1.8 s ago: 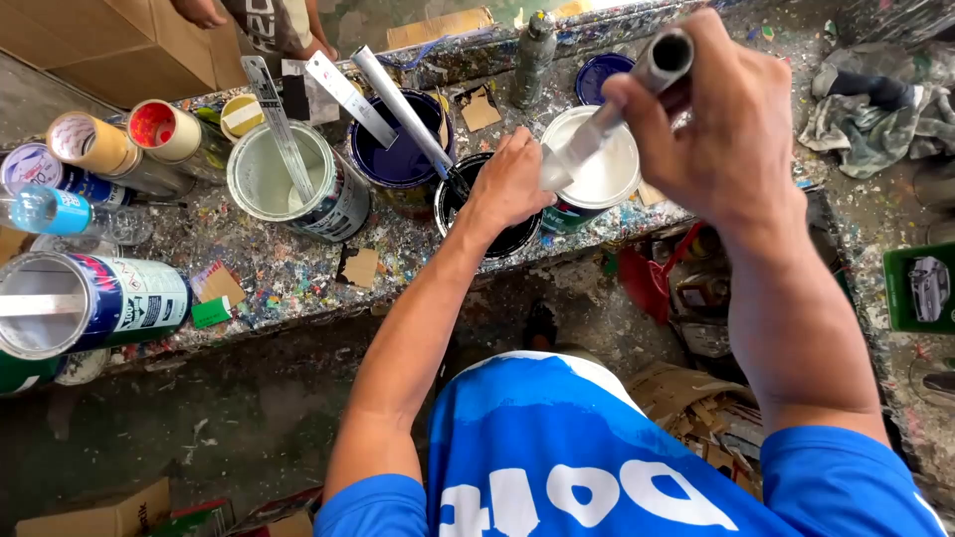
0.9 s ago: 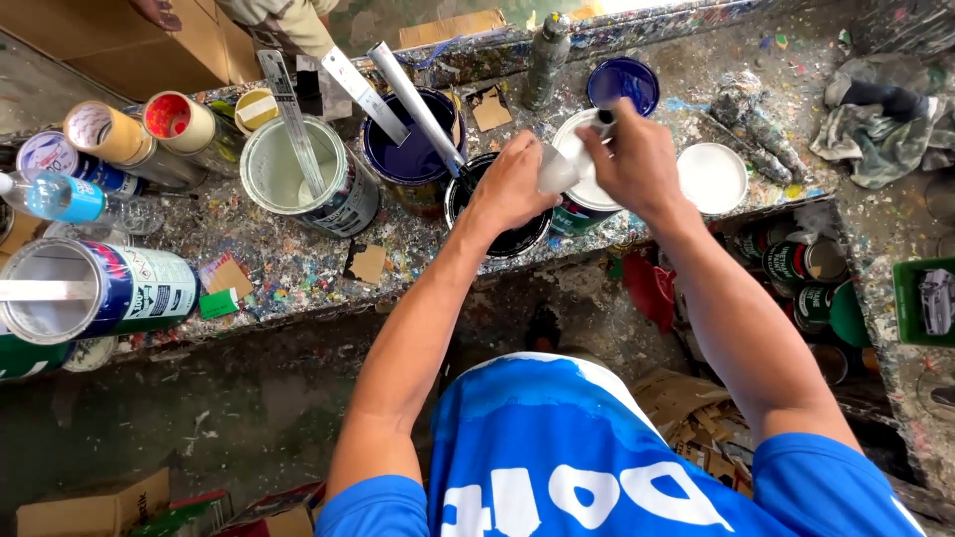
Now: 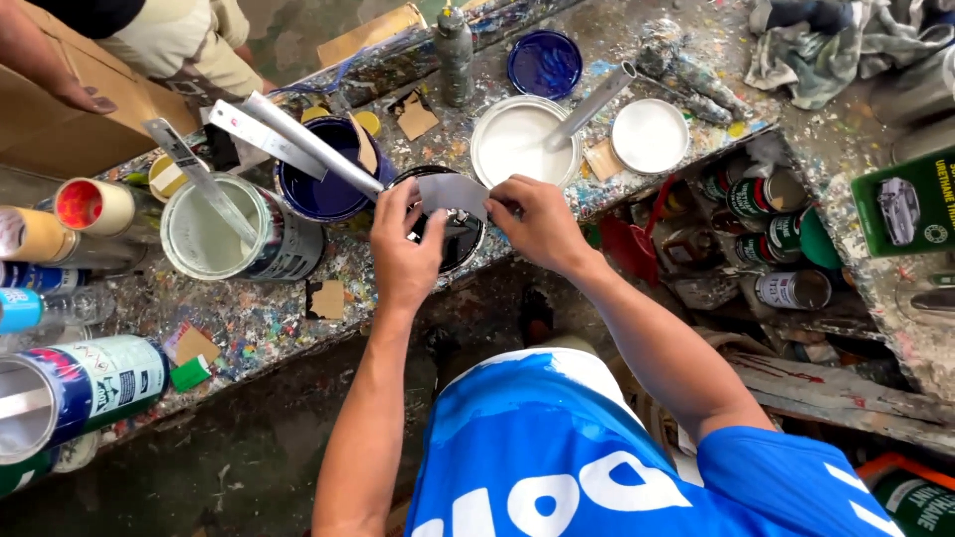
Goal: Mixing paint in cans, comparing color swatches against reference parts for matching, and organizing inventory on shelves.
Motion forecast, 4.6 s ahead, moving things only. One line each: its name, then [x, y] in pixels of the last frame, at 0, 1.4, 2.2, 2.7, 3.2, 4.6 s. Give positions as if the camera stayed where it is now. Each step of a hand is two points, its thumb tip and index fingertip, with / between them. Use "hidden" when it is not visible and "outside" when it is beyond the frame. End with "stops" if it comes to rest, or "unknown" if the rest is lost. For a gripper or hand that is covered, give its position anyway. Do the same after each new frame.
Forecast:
small white swatch card: [452, 194] hidden hidden [487, 190] [452, 195] [427, 197]
cardboard scrap with printed edge: [193, 346] [193, 346] [193, 346] [204, 340] [402, 300] [518, 205]
small green card: [189, 374] [189, 374] [238, 296] [255, 298] stops
left hand: [447, 213]/[421, 177] [255, 332]/[259, 333] [256, 304]/[207, 317] [196, 365]/[187, 358] [385, 244]/[382, 223] [406, 218]/[414, 216]

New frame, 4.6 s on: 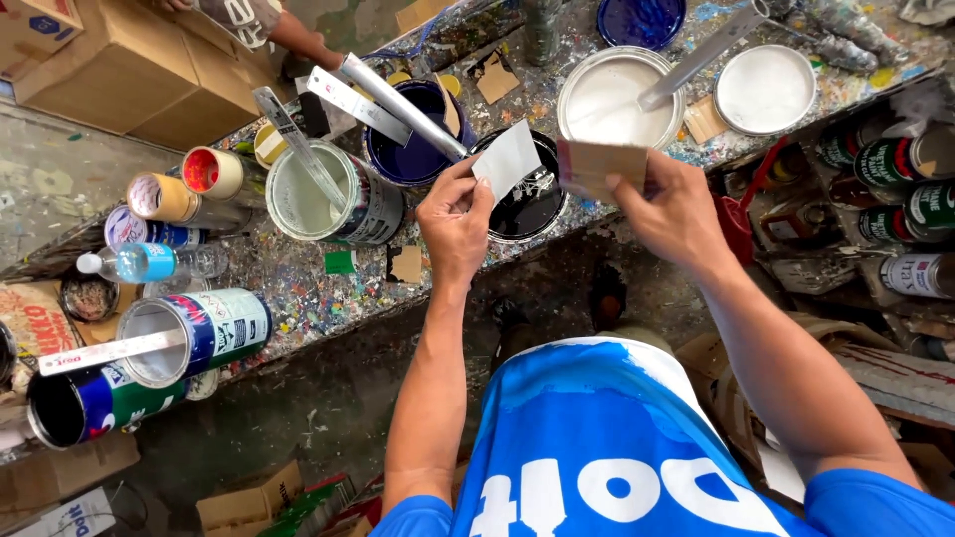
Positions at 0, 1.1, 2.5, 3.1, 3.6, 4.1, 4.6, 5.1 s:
small white swatch card: [506, 161] [516, 165] [512, 156] [485, 157] [510, 159] [475, 155] [416, 194] [342, 304]
cardboard scrap with printed edge: [603, 170] [563, 148] [560, 166] [572, 230] [536, 180] [573, 223] [566, 241] [461, 257]
left hand: [485, 183]/[492, 181] [514, 172]/[519, 170] [499, 179]/[507, 182] [468, 177]/[478, 182] [498, 175]/[511, 179] [452, 173]/[463, 167] [391, 221]/[403, 214] [337, 328]/[344, 322]
right hand: [613, 185]/[607, 164] [581, 149]/[561, 135] [579, 172]/[567, 175] [597, 232]/[568, 225] [571, 193]/[535, 176] [611, 231]/[571, 225] [603, 250]/[564, 238] [466, 261]/[479, 272]

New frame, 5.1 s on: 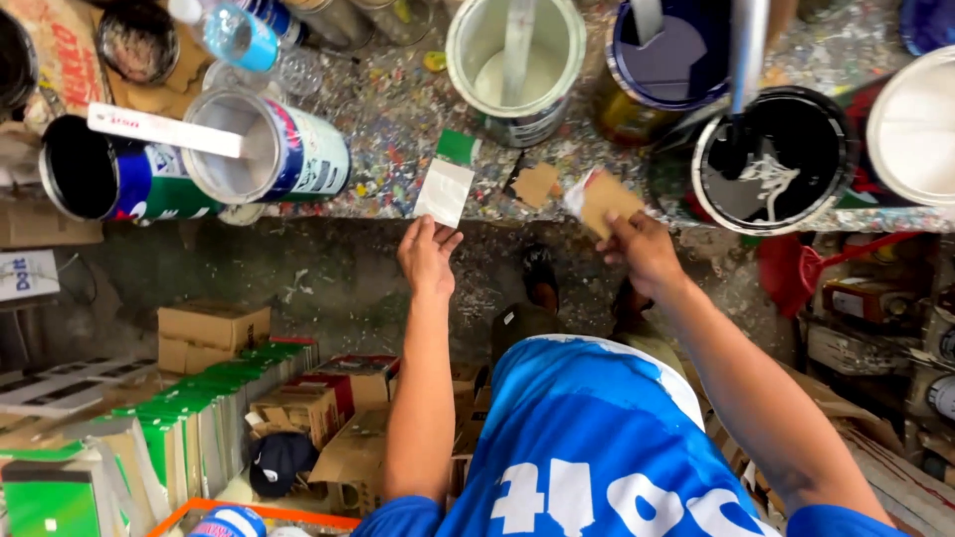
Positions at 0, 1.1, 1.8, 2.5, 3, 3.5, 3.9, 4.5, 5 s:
metal stirrer with black-coated tip: [745, 67] outside [919, 168] [861, 168] [903, 135] [941, 91] [885, 127] [862, 151] [945, 137]
small white swatch card: [443, 192] [419, 176] stops
cardboard scrap with printed edge: [604, 203] [591, 178] stops
left hand: [426, 215]/[432, 211] [719, 253]/[658, 147] [763, 249]/[701, 112] [758, 247]/[698, 125] [757, 234]/[696, 120] [757, 231]/[702, 120] [757, 233]/[700, 122] [753, 248]/[702, 125] [756, 232]/[705, 120]
right hand: [609, 211]/[610, 227] outside outside/[907, 159] outside/[858, 158] outside/[865, 130] outside/[858, 98] outside/[857, 117] [954, 162]/[827, 152] outside/[880, 144]

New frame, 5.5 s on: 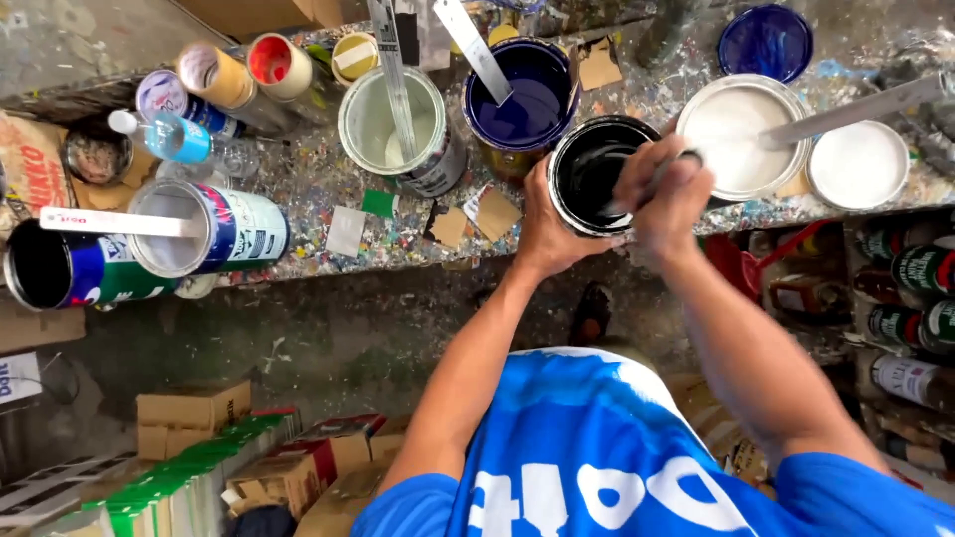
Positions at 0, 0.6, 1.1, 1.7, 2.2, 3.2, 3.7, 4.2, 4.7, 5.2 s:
metal stirrer with black-coated tip: [654, 182] [641, 177] [683, 118] [689, 127] [634, 160] [645, 151] [689, 143] [637, 144] [669, 179] [663, 123]
right hand: [685, 170]/[640, 177] [688, 166]/[642, 174] [717, 107]/[653, 130] [712, 97]/[666, 141] [670, 157]/[626, 151] [716, 130]/[639, 141] [748, 103]/[674, 165] [666, 143]/[607, 154] [713, 143]/[648, 183] [695, 118]/[648, 133]

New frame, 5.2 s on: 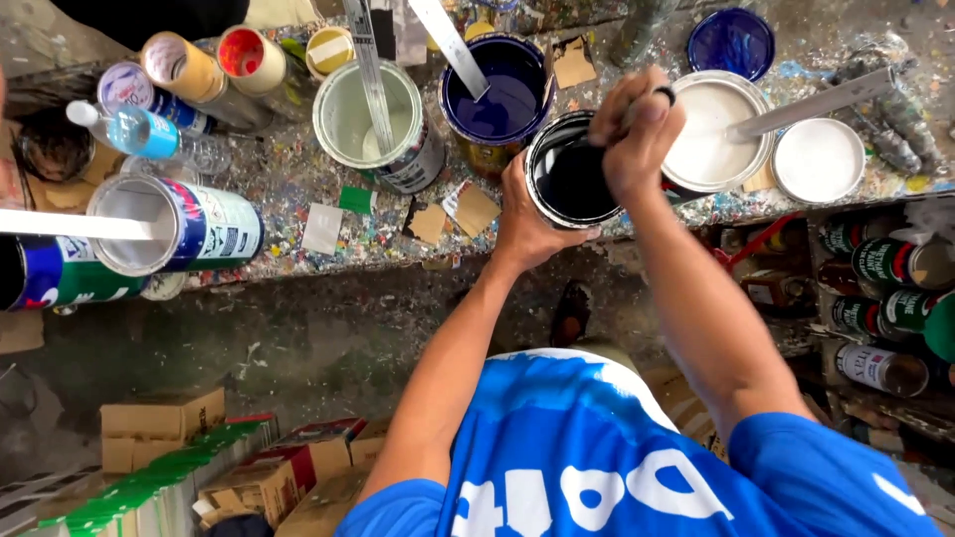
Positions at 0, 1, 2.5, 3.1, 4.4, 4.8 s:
metal stirrer with black-coated tip: [633, 116] [630, 124] [515, 178] [470, 190] [472, 205] [477, 201]
left hand: [595, 238]/[529, 152] [595, 231]/[527, 150] [517, 187]/[496, 178] [411, 197]/[376, 180] [390, 217]/[377, 205] [410, 212]/[387, 196]
right hand: [662, 110]/[619, 127] [649, 102]/[606, 117] [664, 283]/[662, 292] [726, 380]/[730, 392] [717, 358]/[715, 367] [717, 359]/[714, 368]

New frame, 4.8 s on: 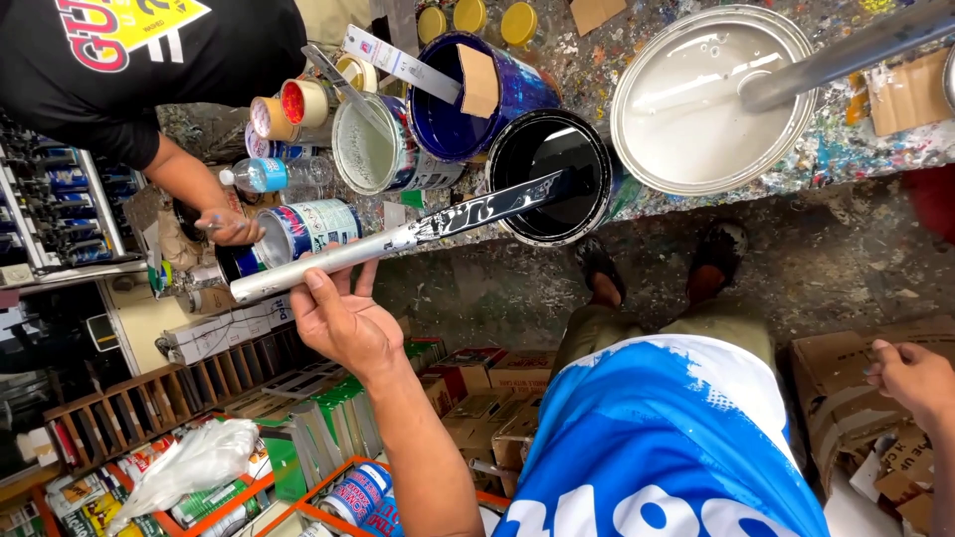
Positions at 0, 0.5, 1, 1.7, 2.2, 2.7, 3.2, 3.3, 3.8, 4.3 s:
metal stirrer with black-coated tip: [403, 237] [390, 241] [387, 242] [491, 172] [510, 168] [544, 248] [575, 158] [542, 167] [548, 160] [582, 170]
left hand: [313, 277]/[310, 258] [316, 279]/[310, 258] [322, 277]/[314, 255] [501, 194]/[487, 154] [534, 266]/[473, 182] [578, 242]/[498, 148] [578, 247]/[502, 151] [582, 246]/[506, 151] [581, 231]/[507, 145] [581, 242]/[502, 148]
right hand: [875, 342]/[876, 350] [873, 343]/[872, 352] [873, 341]/[873, 350] [641, 287]/[614, 237] [511, 149]/[527, 171] [536, 310]/[555, 253] [598, 185]/[586, 167] [587, 193]/[544, 166] [560, 167]/[560, 168] [628, 164]/[590, 178]

